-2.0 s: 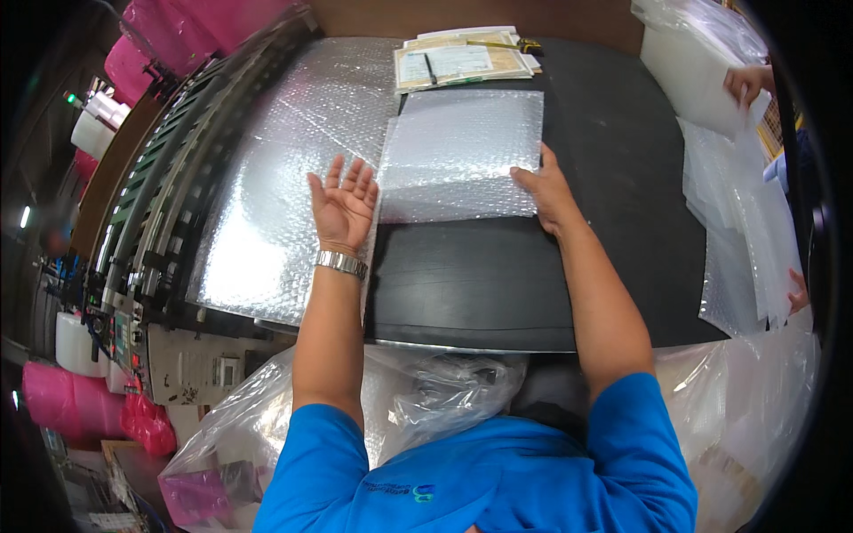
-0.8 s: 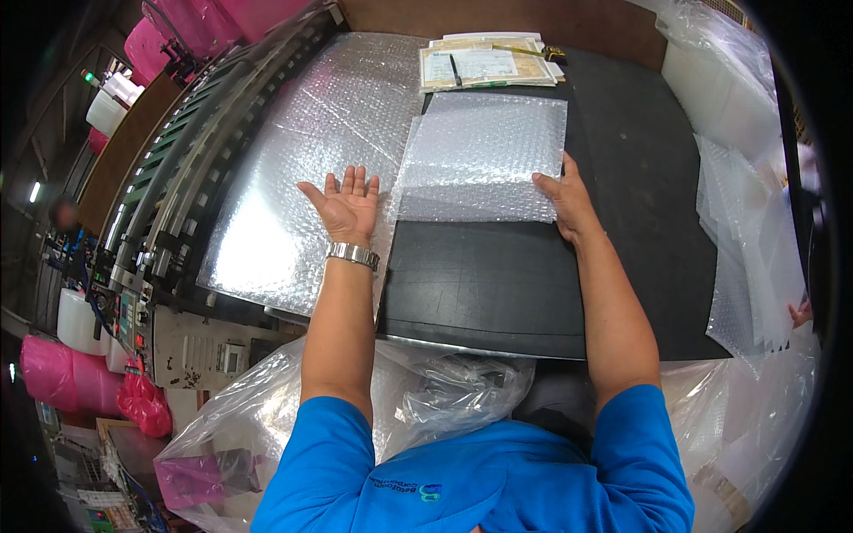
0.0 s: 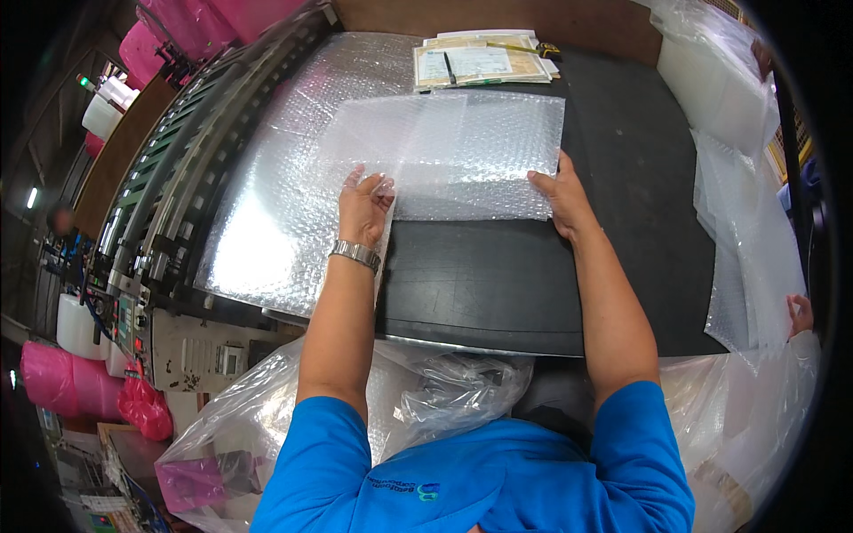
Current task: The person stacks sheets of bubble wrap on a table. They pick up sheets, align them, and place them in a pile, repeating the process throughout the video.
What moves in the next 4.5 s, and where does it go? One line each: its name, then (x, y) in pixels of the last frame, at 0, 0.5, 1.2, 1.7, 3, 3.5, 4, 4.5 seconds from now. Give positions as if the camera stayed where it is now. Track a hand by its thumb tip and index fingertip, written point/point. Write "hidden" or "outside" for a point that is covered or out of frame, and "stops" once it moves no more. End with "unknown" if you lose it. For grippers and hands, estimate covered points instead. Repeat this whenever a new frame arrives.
stack of bubble wrap sheets: (480, 157) (478, 157) (479, 156) (477, 158) (475, 159) (472, 154) (506, 157) (496, 192)
bubble wrap sheet: (389, 147) (461, 153) (471, 158) (470, 160) (471, 161) hidden hidden hidden
bubble wrap sheet: hidden hidden hidden hidden (381, 135) (454, 148) hidden hidden
left hand: (377, 175)/(359, 166) (436, 187)/(443, 191) (390, 169)/(388, 160) (325, 167)/(352, 163) (350, 169)/(346, 170) (431, 203)/(412, 178) (394, 247)/(327, 192) (424, 252)/(327, 209)
right hand: (528, 174)/(545, 149) (525, 175)/(543, 147) (535, 174)/(543, 147) (532, 174)/(540, 148) (533, 172)/(542, 148) (526, 167)/(542, 145) (579, 228)/(591, 177) (580, 256)/(590, 214)

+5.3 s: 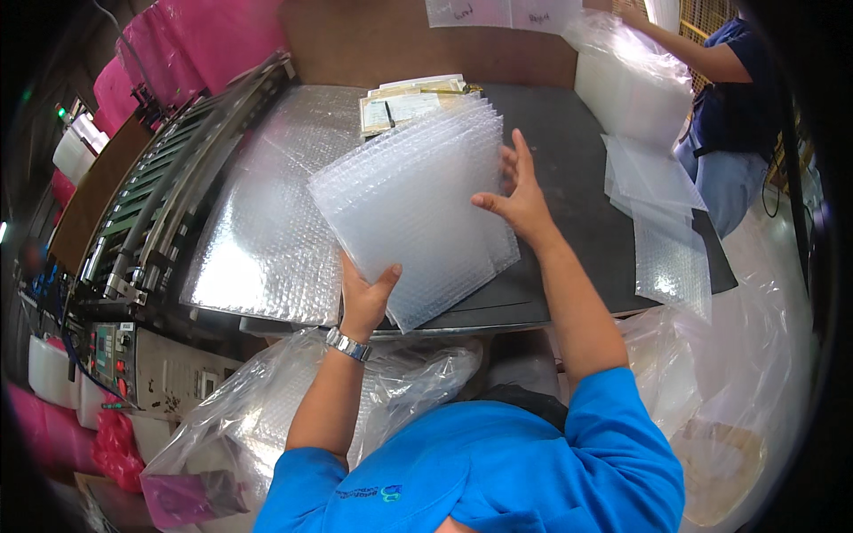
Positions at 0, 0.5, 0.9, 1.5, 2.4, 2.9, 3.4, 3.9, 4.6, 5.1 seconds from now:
stack of bubble wrap sheets: (416, 213) (343, 190) (203, 204) (209, 206) (251, 206) (268, 200) (554, 240) (666, 412) (673, 373) (673, 373)
stack of bubble wrap sheets: hidden hidden (387, 177) (387, 177) (387, 177) (387, 177) (387, 177) (387, 177) (387, 177) (429, 160)
bubble wrap sheet: hidden hidden hidden hidden hidden hidden (300, 167) (300, 167) (397, 178) (412, 171)
left hand: (401, 265)/(364, 232) (341, 254)/(299, 241) (221, 264)/(182, 270) (226, 263)/(186, 268) (226, 259)/(247, 236) (245, 252)/(264, 233) (454, 317)/(448, 280) (427, 286)/(422, 264) (391, 219)/(376, 196) (400, 231)/(392, 213)
right hand: (475, 197)/(507, 136) (467, 233)/(483, 195) (468, 260)/(464, 231) (470, 261)/(464, 236) (468, 261)/(463, 238) (465, 257)/(464, 227) (627, 295)/(623, 267) (673, 432)/(663, 433) (614, 261)/(637, 244) (447, 202)/(464, 170)

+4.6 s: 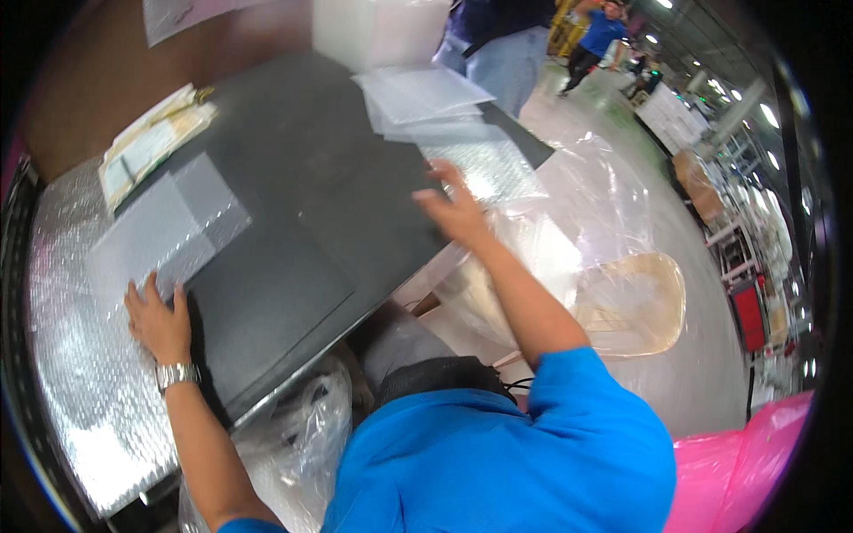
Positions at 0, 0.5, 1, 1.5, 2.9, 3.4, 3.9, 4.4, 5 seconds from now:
stack of bubble wrap sheets: (193, 213) (170, 219) (172, 235) (170, 241) (170, 233) stops
bubble wrap sheet: (149, 247) (158, 229) (149, 242) (138, 256) hidden hidden hidden hidden hidden
bubble wrap sheet: hidden hidden hidden (27, 325) (164, 235) (163, 238) (161, 238) (160, 238) hidden
bubble wrap sheet: hidden hidden hidden hidden hidden hidden hidden (22, 328) (118, 262)
left hand: (172, 290)/(146, 274) (188, 295)/(171, 281) (178, 283)/(166, 273) (155, 283)/(147, 277) (173, 289)/(152, 284) (151, 284)/(133, 278) unknown
right hand: (420, 196)/(436, 165) (215, 233)/(217, 187) (221, 209)/(230, 178) (216, 212)/(226, 179) (216, 216)/(224, 178) (218, 211)/(229, 179) (219, 211)/(233, 178) (217, 211)/(230, 178) (209, 220)/(212, 186)

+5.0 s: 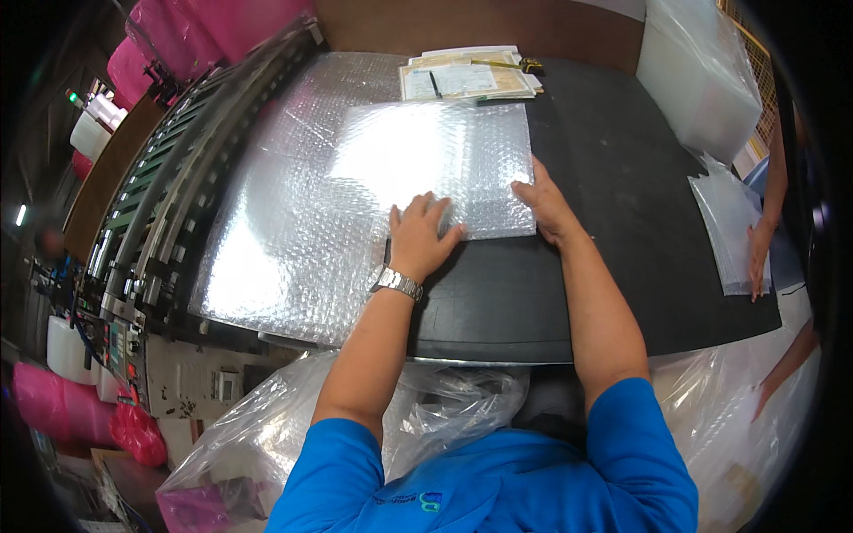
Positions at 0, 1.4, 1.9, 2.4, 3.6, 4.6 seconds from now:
stack of bubble wrap sheets: (467, 171) (511, 233) (508, 240) (369, 171) (256, 215) (298, 199)
left hand: (460, 228)/(443, 200) (442, 286)/(420, 251) (472, 292)/(396, 206) (359, 237)/(323, 223) (259, 296)/(223, 298) (262, 269)/(284, 240)
right hand: (509, 184)/(521, 155) (573, 291)/(581, 250) (610, 249)/(610, 184) (565, 205)/(592, 147) unknown

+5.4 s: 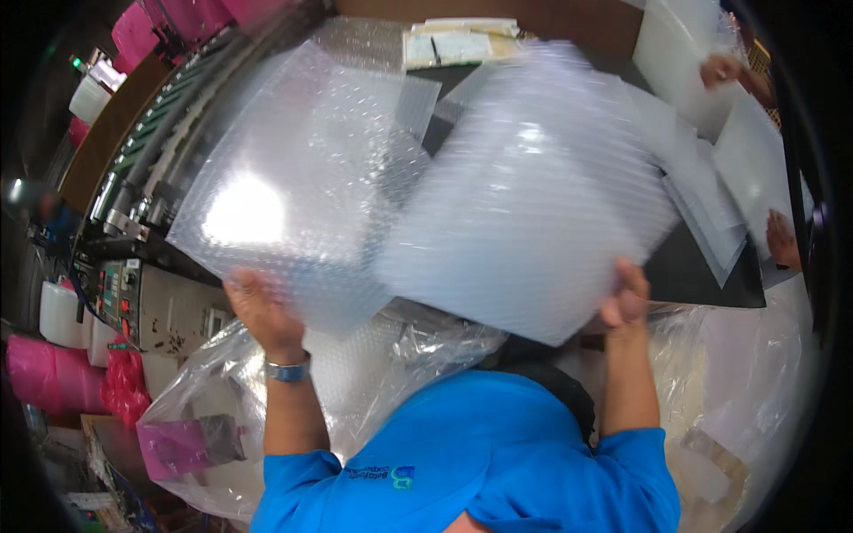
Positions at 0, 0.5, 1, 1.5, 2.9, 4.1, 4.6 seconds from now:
stack of bubble wrap sheets: (526, 200) (696, 415) hidden hidden hidden hidden hidden
bubble wrap sheet: (300, 193) (315, 354) (315, 400) (295, 399) hidden hidden hidden
stack of bubble wrap sheets: (393, 107) (393, 107) (393, 107) (393, 107) (459, 89) (445, 119) (417, 99)
bubble wrap sheet: hidden hidden hidden hidden (267, 91) (377, 95) (436, 107)
left hand: (247, 289)/(249, 270) (266, 372)/(266, 363) (254, 421)/(245, 416) (351, 364)/(331, 337) (406, 138)/(388, 121) (403, 120)/(404, 105) (443, 168)/(443, 145)
right hand: (623, 262)/(609, 239) (689, 438)/(681, 436) (690, 403)/(699, 403) (637, 322)/(636, 300) (497, 139)/(514, 109) (520, 135)/(532, 123) (508, 134)/(526, 116)

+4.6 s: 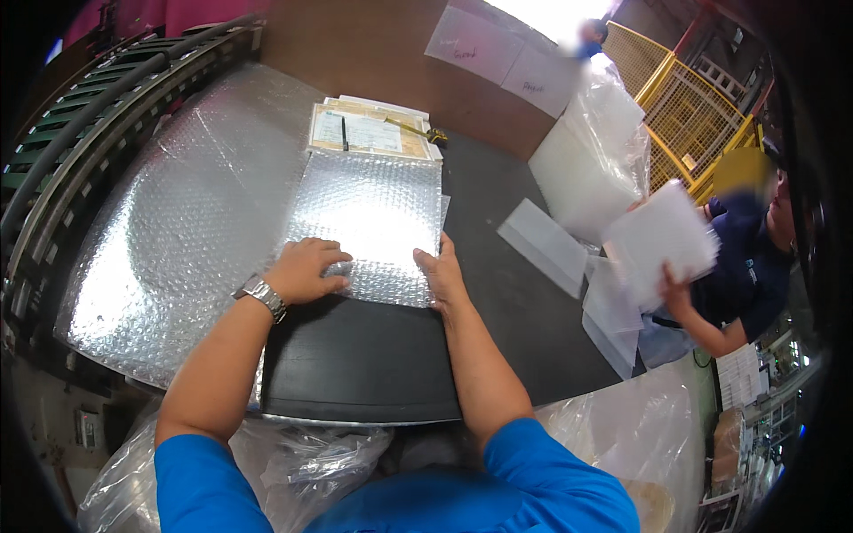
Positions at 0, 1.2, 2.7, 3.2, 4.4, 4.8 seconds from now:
stack of bubble wrap sheets: (367, 233) (382, 202) (363, 244) (366, 229) (381, 214) (412, 202)
bubble wrap sheet: hidden (164, 146) (365, 237) (367, 221) hidden hidden
left hand: (344, 285)/(346, 256) (316, 216)/(277, 181) (296, 226)/(270, 205) (294, 207)/(274, 188) (319, 220)/(279, 174) (316, 219)/(303, 175)
right hand: (415, 252)/(432, 232) (426, 246)/(448, 215) (411, 261)/(408, 245) (426, 252)/(435, 230) (433, 247)/(464, 211) (462, 236)/(451, 225)

